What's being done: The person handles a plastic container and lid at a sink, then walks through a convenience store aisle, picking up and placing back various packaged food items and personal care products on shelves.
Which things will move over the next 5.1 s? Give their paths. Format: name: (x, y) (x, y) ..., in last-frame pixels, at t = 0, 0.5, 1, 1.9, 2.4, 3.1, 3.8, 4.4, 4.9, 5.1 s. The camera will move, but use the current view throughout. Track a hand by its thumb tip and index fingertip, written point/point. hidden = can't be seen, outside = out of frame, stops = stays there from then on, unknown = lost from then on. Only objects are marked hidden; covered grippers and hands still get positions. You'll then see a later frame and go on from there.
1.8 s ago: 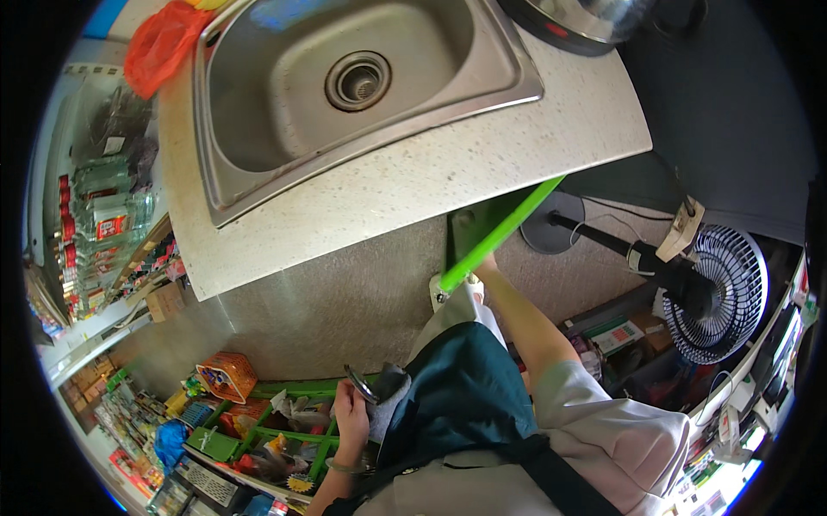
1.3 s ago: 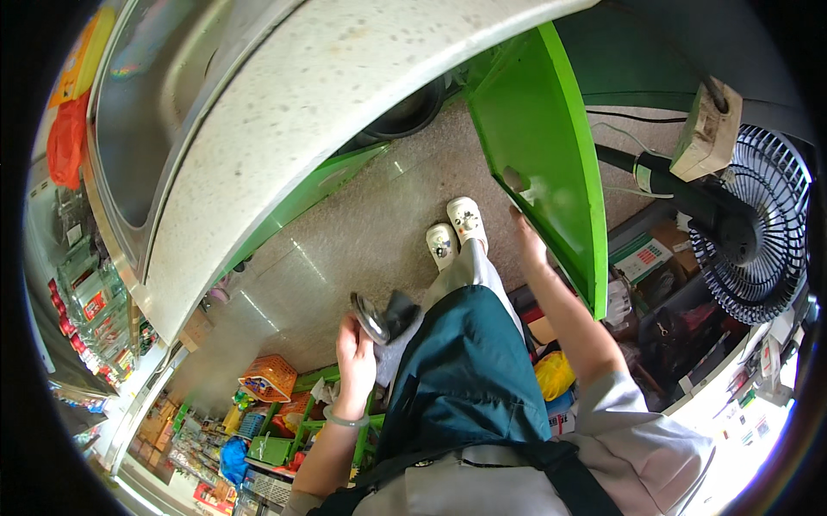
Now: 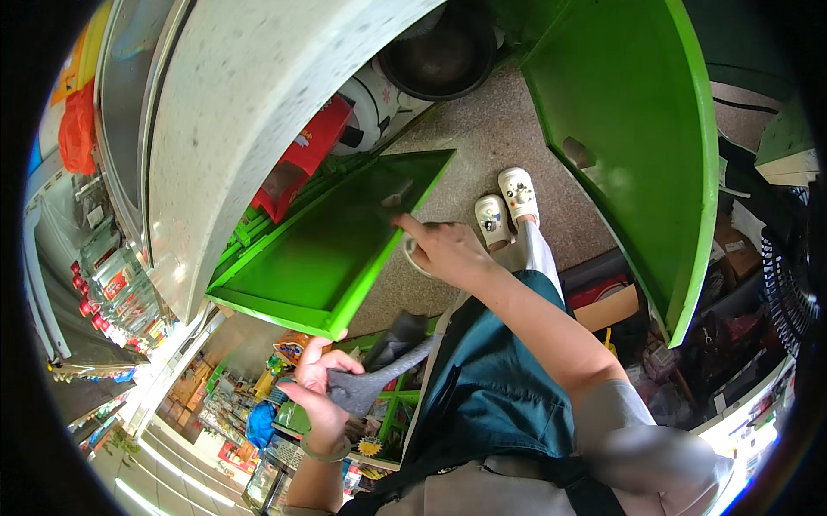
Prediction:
grey cleaning cloth: (379, 370) (376, 360) (362, 365) (389, 353) (368, 437) (125, 448) hidden (45, 298) (47, 320) (67, 297)
round metal sink strainer: (417, 254) (379, 214) hidden hidden hidden hidden hidden hidden hidden hidden
green cabinet door: (629, 155) (629, 155) (629, 155) (521, 136) (443, 93) hidden hidden hidden hidden hidden
green cabinet door: (329, 245) (335, 265) (343, 249) (347, 167) (347, 167) (347, 167) (347, 167) (347, 167) hidden hidden
left hand: (277, 381)/(339, 328) (323, 339)/(330, 328) (325, 331)/(344, 329) (372, 318)/(365, 302) (326, 419)/(341, 414) (162, 414)/(162, 410) (185, 416)/(187, 412) (188, 420)/(189, 419) (186, 416)/(187, 414) (199, 413)/(201, 411)
right hand: (419, 252)/(401, 218) (384, 206)/(371, 187) (443, 246)/(433, 233) (481, 255)/(506, 174) (369, 184)/(375, 146) (121, 456)/(102, 426) unknown

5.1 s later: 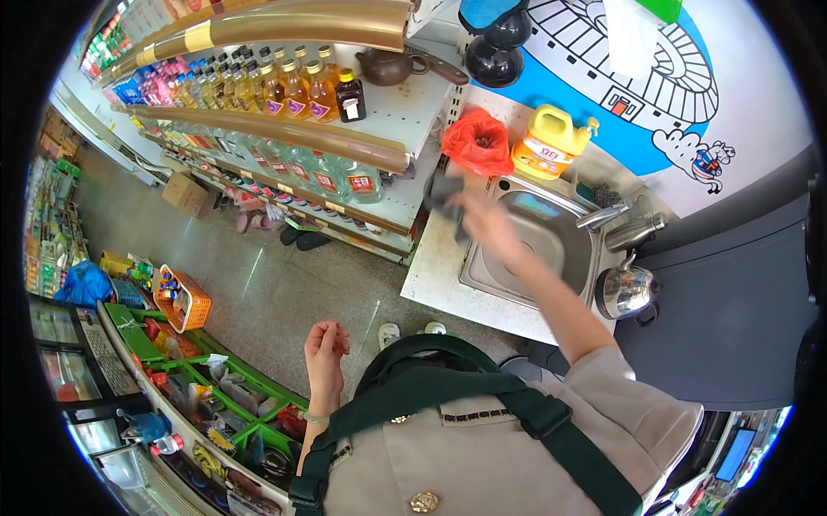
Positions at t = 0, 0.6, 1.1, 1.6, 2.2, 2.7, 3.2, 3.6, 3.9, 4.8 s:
grey cleaning cloth: (445, 196) (487, 186) (507, 299) (607, 335) (542, 264) (546, 242) (547, 243) (523, 234) (530, 230) (537, 250)
left hand: (331, 325)/(337, 327) (327, 329)/(332, 331) (354, 295)/(358, 299) (438, 300)/(439, 307) (534, 242)/(534, 248) (551, 227)/(550, 229) (555, 236)/(557, 236) (523, 242)/(530, 245) (527, 231)/(537, 232) (538, 237)/(535, 248)
right hand: (468, 213)/(454, 201) (460, 194)/(455, 174) (496, 329)/(487, 304) (592, 341)/(603, 335) (561, 261)/(571, 243) (622, 215)/(626, 198) (544, 251)/(546, 243) (519, 240)/(520, 238) (515, 239)/(514, 248) (560, 240)/(551, 241)

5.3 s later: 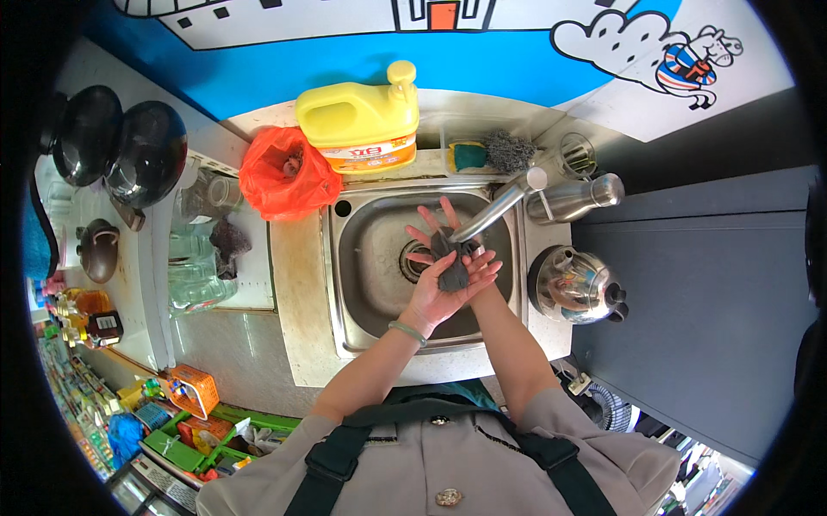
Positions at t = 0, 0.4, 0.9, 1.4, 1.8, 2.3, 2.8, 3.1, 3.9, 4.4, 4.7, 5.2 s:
grey cleaning cloth: (451, 261) (433, 252) (440, 256) (401, 302) (435, 315) (454, 362) (431, 277) (417, 260) (439, 246) (427, 231) (417, 262) (408, 246)
left hand: (463, 249)/(474, 254) (456, 264)/(453, 268) (442, 274)/(429, 271) (402, 289)/(412, 307) (428, 302)/(445, 326) (483, 376)/(477, 358) (440, 275)/(421, 266) (430, 282)/(402, 266) (431, 241)/(440, 228) (405, 217)/(422, 223) (419, 227)/(432, 227) (392, 232)/(422, 232)
right hand: (467, 225)/(439, 204) (411, 226)/(411, 237) (457, 234)/(451, 234) (528, 191)/(526, 201) (478, 266)/(453, 223) (514, 252)/(489, 328) (424, 218)/(426, 252) (433, 239)/(452, 220) (456, 274)/(458, 260) (411, 265)/(417, 252) (410, 232)/(414, 239) (418, 239)/(414, 239)

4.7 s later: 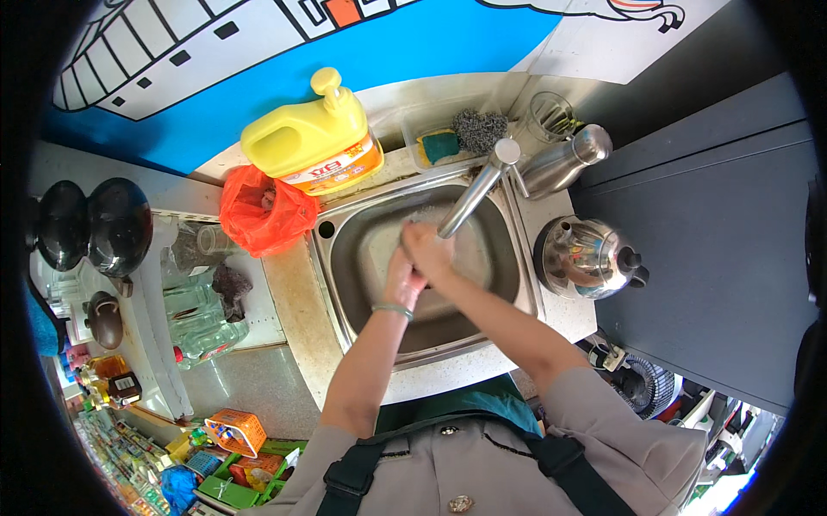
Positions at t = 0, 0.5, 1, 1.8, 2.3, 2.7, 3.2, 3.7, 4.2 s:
grey cleaning cloth: (417, 267) (404, 252) (409, 253) (426, 263) (430, 259) (438, 262) (416, 285) (396, 307) (390, 328)
left hand: (411, 231)/(425, 228) (384, 243)/(415, 235) (389, 248)/(414, 244) (413, 234)/(443, 249) (437, 251)/(448, 254) (450, 268)/(457, 269) (450, 263)/(437, 256) (395, 297)/(407, 311) (388, 313)/(405, 329)
right hand: (404, 237)/(410, 244) (410, 244)/(408, 244) (379, 290)/(395, 279) (416, 301)/(417, 287) (434, 218)/(415, 228) (414, 252)/(401, 240) (444, 228)/(443, 229) (529, 180)/(510, 179) (433, 227)/(425, 235)

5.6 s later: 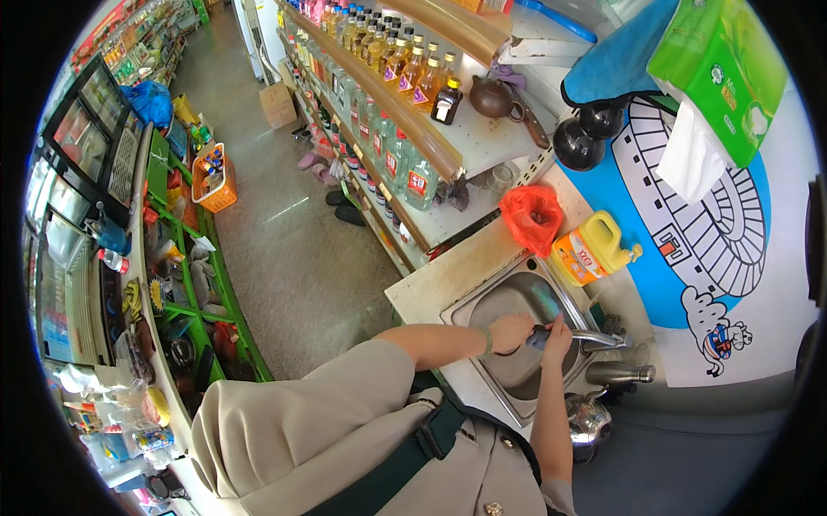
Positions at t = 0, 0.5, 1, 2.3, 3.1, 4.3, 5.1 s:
grey cleaning cloth: (538, 337) (530, 308) (451, 291) outside outside hidden hidden
left hand: (528, 341)/(527, 324) (510, 284)/(510, 285) (442, 229)/(432, 241) outside outside unknown
right hand: (560, 312)/(549, 331) (560, 306)/(560, 319) (493, 307)/(493, 296) outside outside unknown

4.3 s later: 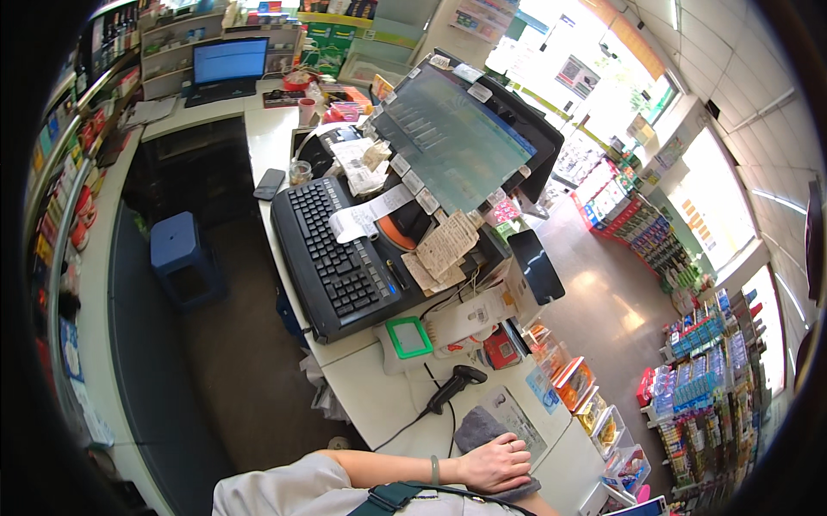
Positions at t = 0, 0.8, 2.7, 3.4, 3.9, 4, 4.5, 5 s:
left hand: (528, 480)/(517, 471) (501, 445)/(512, 426) outside unknown
right hand: (521, 440)/(498, 432) (459, 456)/(459, 430) unknown

